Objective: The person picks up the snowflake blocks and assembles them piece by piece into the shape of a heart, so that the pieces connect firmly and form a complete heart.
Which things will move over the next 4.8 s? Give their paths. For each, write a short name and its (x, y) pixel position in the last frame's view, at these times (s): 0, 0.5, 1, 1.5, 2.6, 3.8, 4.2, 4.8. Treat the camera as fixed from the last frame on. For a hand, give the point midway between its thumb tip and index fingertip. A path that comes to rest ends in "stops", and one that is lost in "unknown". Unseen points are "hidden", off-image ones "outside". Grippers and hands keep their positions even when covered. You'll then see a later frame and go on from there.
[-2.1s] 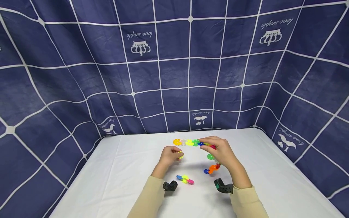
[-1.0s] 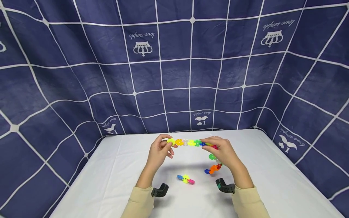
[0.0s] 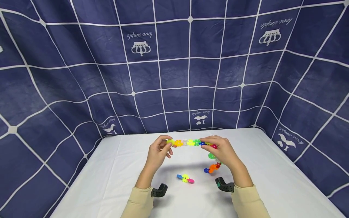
single yellow snowflake block: (171, 142) (171, 142) (171, 142) (171, 142) (173, 144) (169, 151) (165, 150) (162, 150)
left hand: (170, 143) (171, 143) (171, 143) (171, 144) (174, 146) (178, 151) (175, 149) (172, 149)
right hand: (199, 146) (200, 145) (200, 145) (198, 146) (191, 150) (190, 150) (202, 152) (208, 158)

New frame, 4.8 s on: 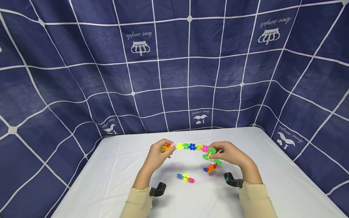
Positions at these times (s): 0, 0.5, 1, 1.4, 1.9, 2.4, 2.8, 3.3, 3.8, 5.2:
long multicolored snowflake block chain: (202, 148) (201, 142) (200, 142) (192, 148) (184, 149) (164, 140) (155, 137) (158, 137) (160, 139) (162, 144)
short blue, yellow and pink snowflake block segment: (186, 177) (186, 177) (186, 177) (186, 177) (186, 177) (186, 177) (186, 177) (185, 177) (196, 156) (195, 144)
single yellow snowflake block: (162, 150) (161, 151) (167, 167) (165, 176) (160, 185) (151, 184) (149, 182) (157, 184) (164, 187) (172, 190)
left hand: (173, 149) (171, 152) (175, 159) (184, 147) (185, 152) (164, 141) (154, 138) (158, 139) (160, 140) (166, 144)
right hand: (208, 157) (207, 150) (202, 147) (191, 149) (186, 148) (197, 138) (186, 166) (182, 182) (195, 161) (192, 145)

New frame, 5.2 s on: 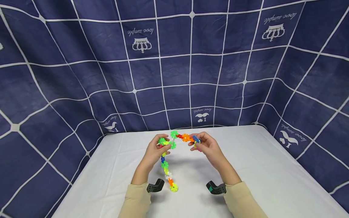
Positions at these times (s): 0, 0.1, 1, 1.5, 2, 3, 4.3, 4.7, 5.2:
long multicolored snowflake block chain: (164, 142) (162, 143) (168, 165) (164, 173) stops
short blue, yellow and pink snowflake block segment: (197, 142) (196, 142) (187, 149) (190, 147) (201, 141) (200, 148) stops
single yellow snowflake block: (174, 188) (174, 188) (191, 212) (199, 215) stops
left hand: (167, 142) (166, 143) (180, 149) (180, 154) (182, 149) (184, 152) stops
right hand: (194, 144) (192, 144) (183, 152) (185, 151) (196, 143) (190, 151) (192, 154) (194, 148) (194, 149)

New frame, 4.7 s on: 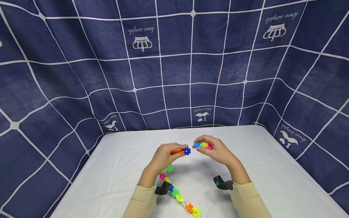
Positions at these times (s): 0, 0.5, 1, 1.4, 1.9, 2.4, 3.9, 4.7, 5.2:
long multicolored snowflake block chain: (164, 175) (164, 175) (163, 174) (162, 174) (163, 175) (163, 175) (177, 152) (179, 154) (180, 153)
short blue, yellow and pink snowflake block segment: (203, 145) (202, 146) (196, 145) (197, 145) (198, 146) (197, 147) (207, 162) (208, 171) (207, 173)
single yellow snowflake block: (196, 213) (196, 213) (196, 213) (195, 212) (196, 213) (196, 213) (168, 193) (166, 190) (169, 188)
left hand: (184, 153) (184, 153) (182, 152) (181, 150) (183, 151) (183, 152) (164, 163) (165, 183) (168, 187)
right hand: (194, 148) (194, 149) (199, 145) (199, 145) (193, 149) (189, 151) (202, 156) (207, 166) (207, 177)

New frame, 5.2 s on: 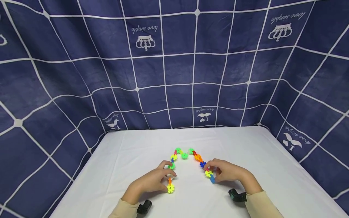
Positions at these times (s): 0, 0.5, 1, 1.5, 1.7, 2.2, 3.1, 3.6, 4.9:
long multicolored snowflake block chain: (182, 154) (182, 151) (180, 148) (180, 148) (180, 149) (180, 148) (177, 146) (178, 141) (184, 137)
short blue, yellow and pink snowflake block segment: (209, 174) (206, 171) (203, 167) (203, 167) (202, 168) (202, 168) hidden hidden hidden
single yellow snowflake block: (171, 188) (176, 184) (182, 179) (177, 179) (178, 179) (177, 179) (178, 180) (178, 181) (170, 176)
left hand: (169, 187) (175, 182) (179, 179) (176, 181) (176, 175) (170, 150) (171, 149) (173, 144) (182, 141)
right hand: (209, 178) (203, 176) (200, 170) (201, 172) (200, 173) (187, 149) (174, 146) (176, 140) (185, 133)

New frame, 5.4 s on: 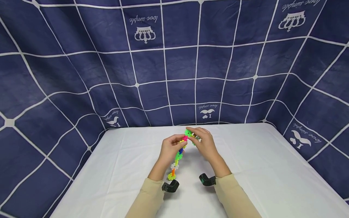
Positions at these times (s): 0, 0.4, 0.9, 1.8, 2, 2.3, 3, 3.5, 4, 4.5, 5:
long multicolored snowflake block chain: (187, 137) (186, 137) (185, 138) (182, 145) (181, 145) (179, 146) (180, 147) (186, 144) (187, 144) (187, 144) (184, 147)
short blue, yellow and pink snowflake block segment: hidden hidden hidden (211, 156) (209, 157) (207, 160) (206, 162) (207, 162) (204, 165) (203, 166) (200, 169)
single yellow snowflake block: (172, 177) (171, 177) (174, 178) (169, 177) (168, 179) (158, 179) (167, 180) (178, 176) (181, 176) (183, 176) (186, 181)
left hand: (185, 141) (185, 142) (178, 140) (166, 142) (166, 149) (161, 166) (166, 176) (176, 173) (179, 174) (179, 176) (184, 182)
right hand: (186, 133) (185, 135) (191, 139) (213, 159) (211, 162) (209, 166) (208, 167) (206, 170) (202, 172) (200, 173) (196, 176)

